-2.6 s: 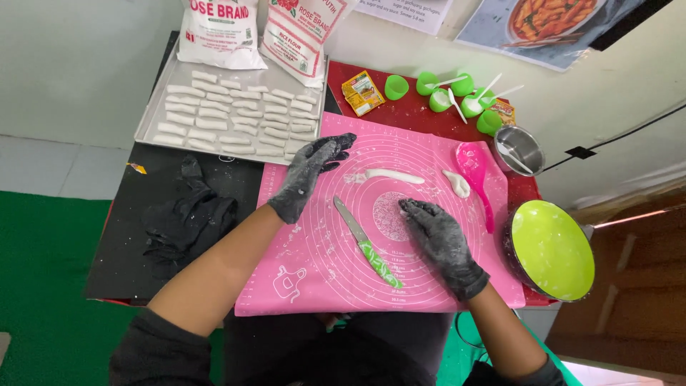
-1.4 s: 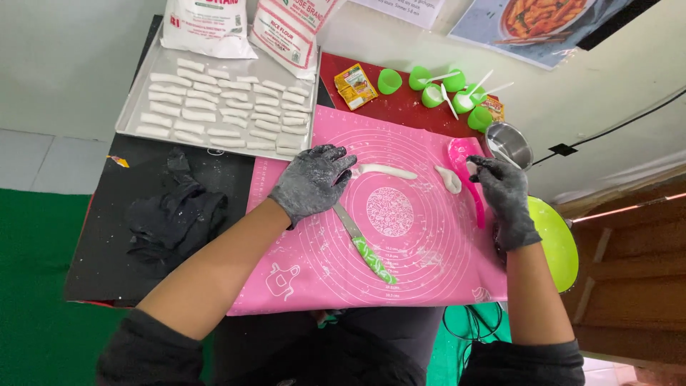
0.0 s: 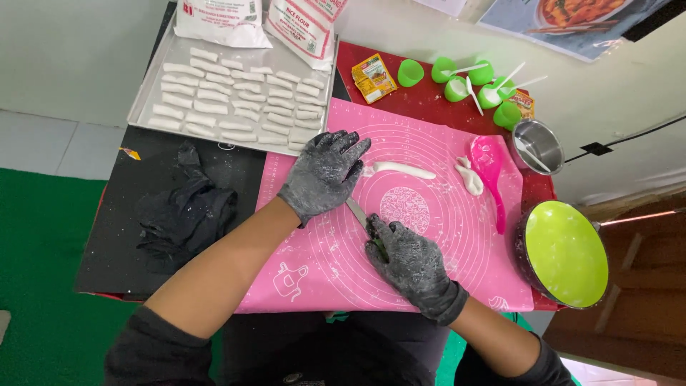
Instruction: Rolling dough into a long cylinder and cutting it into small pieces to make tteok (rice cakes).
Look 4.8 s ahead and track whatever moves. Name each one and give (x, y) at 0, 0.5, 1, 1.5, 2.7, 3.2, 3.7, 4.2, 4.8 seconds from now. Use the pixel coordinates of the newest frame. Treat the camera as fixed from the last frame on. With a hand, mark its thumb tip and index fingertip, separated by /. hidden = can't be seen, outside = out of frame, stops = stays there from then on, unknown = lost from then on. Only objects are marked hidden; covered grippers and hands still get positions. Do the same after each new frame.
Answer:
knife with green handle: (371, 231) (412, 210) (414, 203) (409, 202) (407, 206) (413, 211) (423, 207) (423, 211) (425, 214)
left hand: (360, 164)/(370, 141) (362, 166)/(369, 143) (365, 177)/(371, 152) (365, 179)/(371, 153) (370, 184)/(369, 146) (369, 182)/(367, 146) (391, 179)/(382, 152) (390, 176)/(385, 155) (389, 173)/(389, 156)
right hand: (371, 246)/(373, 221) (412, 227)/(417, 216) (414, 212)/(417, 192) (407, 211)/(412, 201) (401, 210)/(400, 192) (403, 208)/(401, 187) (411, 205)/(411, 184) (421, 207)/(422, 187) (422, 206)/(422, 187)

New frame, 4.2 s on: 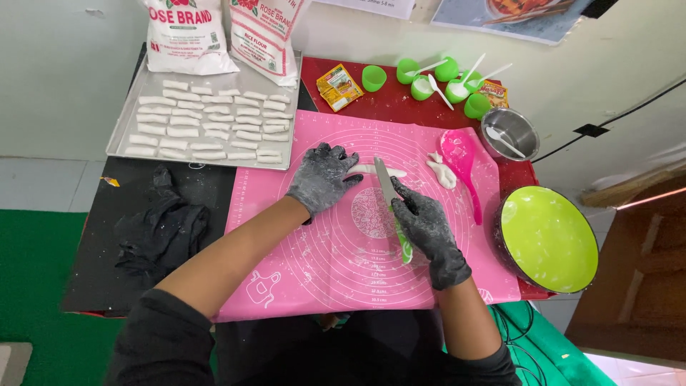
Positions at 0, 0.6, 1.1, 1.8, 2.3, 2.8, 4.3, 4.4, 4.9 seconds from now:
left hand: (362, 178)/(357, 159) (361, 175)/(361, 158) (361, 179)/(354, 152) (350, 167)/(354, 163) (350, 172)/(355, 162) (348, 169)/(349, 168) (363, 167)/(359, 167) stops
right hand: (393, 204)/(393, 185) (394, 203)/(393, 185) (398, 202)/(397, 183) (399, 201)/(397, 183) (401, 201)/(401, 182) (402, 202)/(402, 183) (369, 208)/(373, 190) (368, 207)/(373, 189) (372, 210)/(375, 196)

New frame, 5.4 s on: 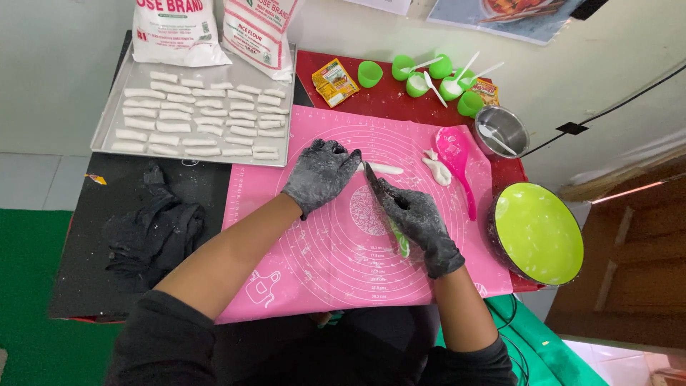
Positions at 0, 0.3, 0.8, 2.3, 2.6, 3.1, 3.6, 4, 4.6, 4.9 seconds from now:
left hand: (367, 160)/(357, 165) (362, 169)/(357, 162) (359, 170)/(354, 164) (355, 141)/(357, 145) (346, 143)/(346, 148) (352, 147)/(349, 151) (352, 147)/(348, 149) stops

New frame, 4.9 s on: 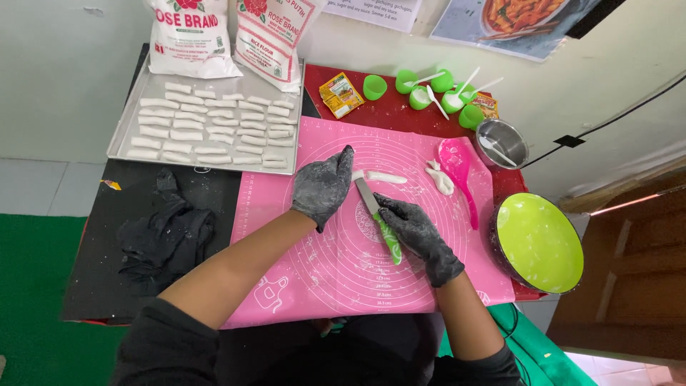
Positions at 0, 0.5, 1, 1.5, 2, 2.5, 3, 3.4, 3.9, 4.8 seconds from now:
knife with green handle: (378, 220) (379, 221) (376, 222) (380, 220) (377, 221) (369, 226) (369, 223) (374, 214) (378, 199) (378, 199)
short white dough piece: (358, 175) (357, 176) (356, 175) (358, 174) (356, 176) (355, 177) (354, 177) (351, 172) (359, 154) (337, 149)
left hand: (356, 159)/(351, 154) (356, 158)/(350, 150) (357, 159)/(351, 149) (357, 160)/(350, 148) (354, 164)/(350, 147) (348, 167)/(348, 151) (344, 167)/(345, 148) (339, 150)/(341, 138) (365, 161)/(353, 139) (336, 132)/(347, 131)
right hand: (380, 208)/(374, 198) (377, 213)/(376, 206) (376, 212)/(372, 201) (379, 208)/(371, 198) (377, 213)/(373, 204) (366, 218)/(367, 214) (366, 210)/(362, 201) (371, 205)/(368, 199) (386, 203)/(384, 189) (386, 201)/(382, 194)

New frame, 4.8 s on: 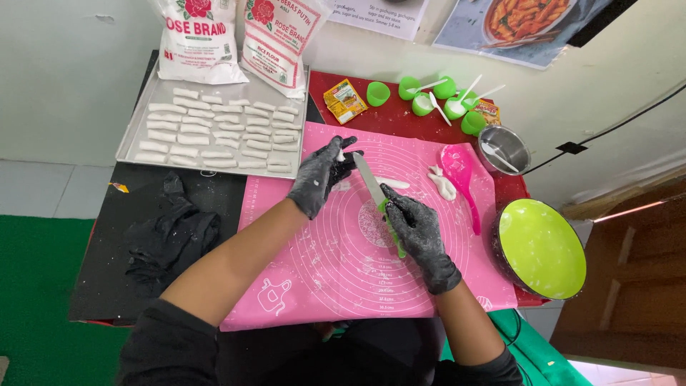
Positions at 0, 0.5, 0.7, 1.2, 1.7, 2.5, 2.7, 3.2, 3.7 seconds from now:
short white dough piece: (341, 154) (345, 143) (346, 146) (349, 147) (360, 150) (386, 146) (368, 155) (339, 183) hidden
left hand: (340, 138)/(351, 137) (353, 145)/(358, 137) (355, 143)/(363, 139) (336, 130)/(362, 131) (334, 134)/(367, 138) (331, 124)/(361, 130) (313, 124)/(351, 119) (306, 143)/(354, 133) (319, 134)/(358, 134)
right hand: (389, 206)/(385, 199) (398, 197)/(392, 188) (398, 197)/(395, 186) (382, 210)/(382, 197) (387, 189)/(391, 166) (391, 147)/(390, 142) (367, 161)/(370, 152) (370, 161)/(365, 151) (343, 126)/(349, 86)

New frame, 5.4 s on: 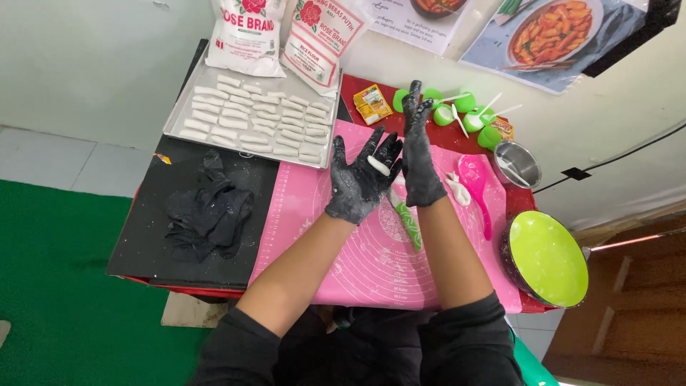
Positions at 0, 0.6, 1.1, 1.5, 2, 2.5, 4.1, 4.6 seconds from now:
short white dough piece: (378, 165) (376, 164) (373, 162) (367, 156) (366, 151) (357, 161) (351, 174) (355, 172)
left hand: (338, 139)/(381, 129) (339, 121)/(378, 116) (328, 132)/(377, 123) (313, 124)/(378, 108) (307, 113)/(375, 100) (306, 115)/(359, 102) (322, 126)/(334, 102) (337, 112)/(348, 97)
right hand: (412, 128)/(409, 99) (379, 123)/(387, 91) (412, 140)/(412, 113) (425, 119)/(428, 99) (368, 161)/(374, 133) (350, 171)/(360, 144) (349, 180)/(350, 160) (355, 178)/(354, 166)

